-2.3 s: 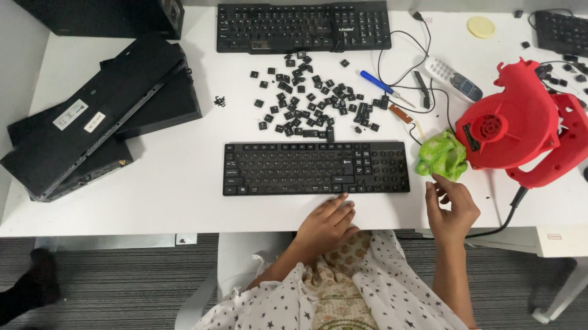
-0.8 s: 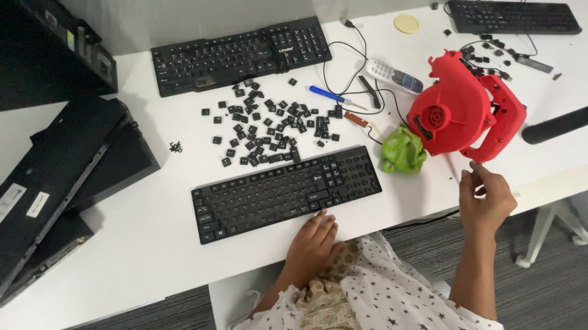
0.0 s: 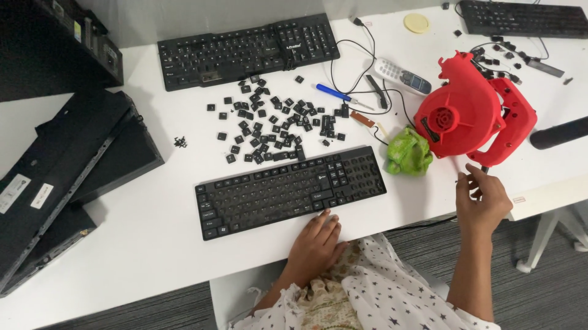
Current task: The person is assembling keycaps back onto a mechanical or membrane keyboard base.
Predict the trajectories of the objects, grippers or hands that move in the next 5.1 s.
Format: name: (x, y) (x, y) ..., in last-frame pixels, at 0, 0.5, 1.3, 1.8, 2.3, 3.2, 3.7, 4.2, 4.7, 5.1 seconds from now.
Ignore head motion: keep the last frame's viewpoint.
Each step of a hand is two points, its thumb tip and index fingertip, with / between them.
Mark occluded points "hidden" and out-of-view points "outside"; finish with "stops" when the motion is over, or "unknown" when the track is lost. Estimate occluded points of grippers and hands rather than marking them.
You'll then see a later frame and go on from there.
right hand: (465, 174)/(468, 170) (415, 173)/(418, 166) (368, 164)/(369, 156) (350, 136)/(349, 127) (342, 139)/(342, 131) (358, 133)/(357, 123) (328, 132)/(323, 124) (297, 137)/(294, 132) (285, 134)/(280, 131) (285, 128)/(282, 123)

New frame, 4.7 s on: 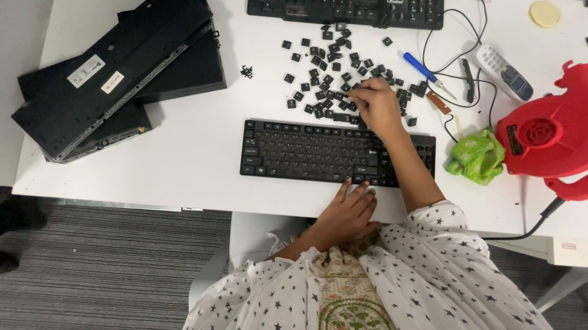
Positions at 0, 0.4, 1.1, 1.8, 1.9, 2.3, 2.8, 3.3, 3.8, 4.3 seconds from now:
right hand: (353, 97)/(349, 92) (356, 90)/(354, 83) (327, 104)/(327, 99) (372, 93)/(380, 74) (373, 96)/(387, 68) (361, 102)/(378, 69) (347, 88)/(358, 57) (357, 90)/(371, 58) (428, 83)/(453, 46) (414, 128)/(433, 91)

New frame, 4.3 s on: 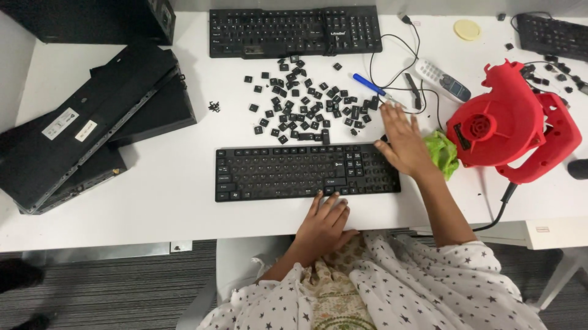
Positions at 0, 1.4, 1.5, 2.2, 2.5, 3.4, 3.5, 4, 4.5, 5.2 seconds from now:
right hand: (374, 140)/(386, 106) (389, 137)/(401, 116) (389, 136)/(401, 114) (361, 78)/(359, 56) (352, 64)/(348, 46) (349, 62)/(348, 41) (347, 63)/(344, 42) (350, 59)/(347, 44) (356, 56)/(352, 47) (416, 151)/(421, 134)

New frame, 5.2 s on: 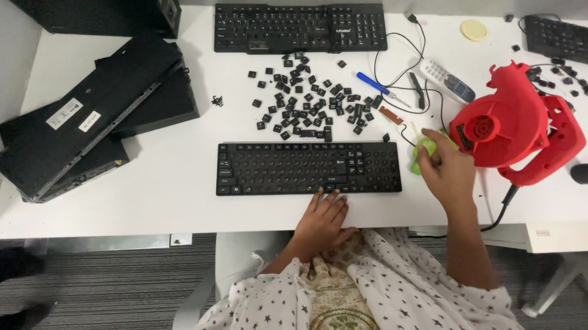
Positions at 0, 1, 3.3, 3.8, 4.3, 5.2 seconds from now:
right hand: (419, 149)/(423, 132) (355, 210)/(353, 189) unknown

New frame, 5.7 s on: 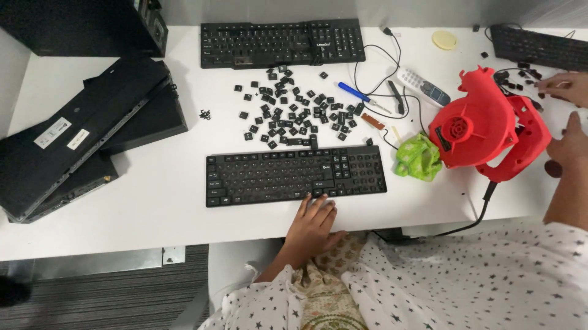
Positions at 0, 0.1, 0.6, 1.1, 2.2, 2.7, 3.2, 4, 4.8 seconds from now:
right hand: (537, 133)/(579, 110) (538, 129)/(568, 101) (571, 136)/(559, 138) (368, 190)/(375, 207) (375, 187)/(378, 204) (374, 188)/(378, 205) (374, 187)/(377, 204) (375, 188)/(378, 205) (364, 188)/(373, 201)

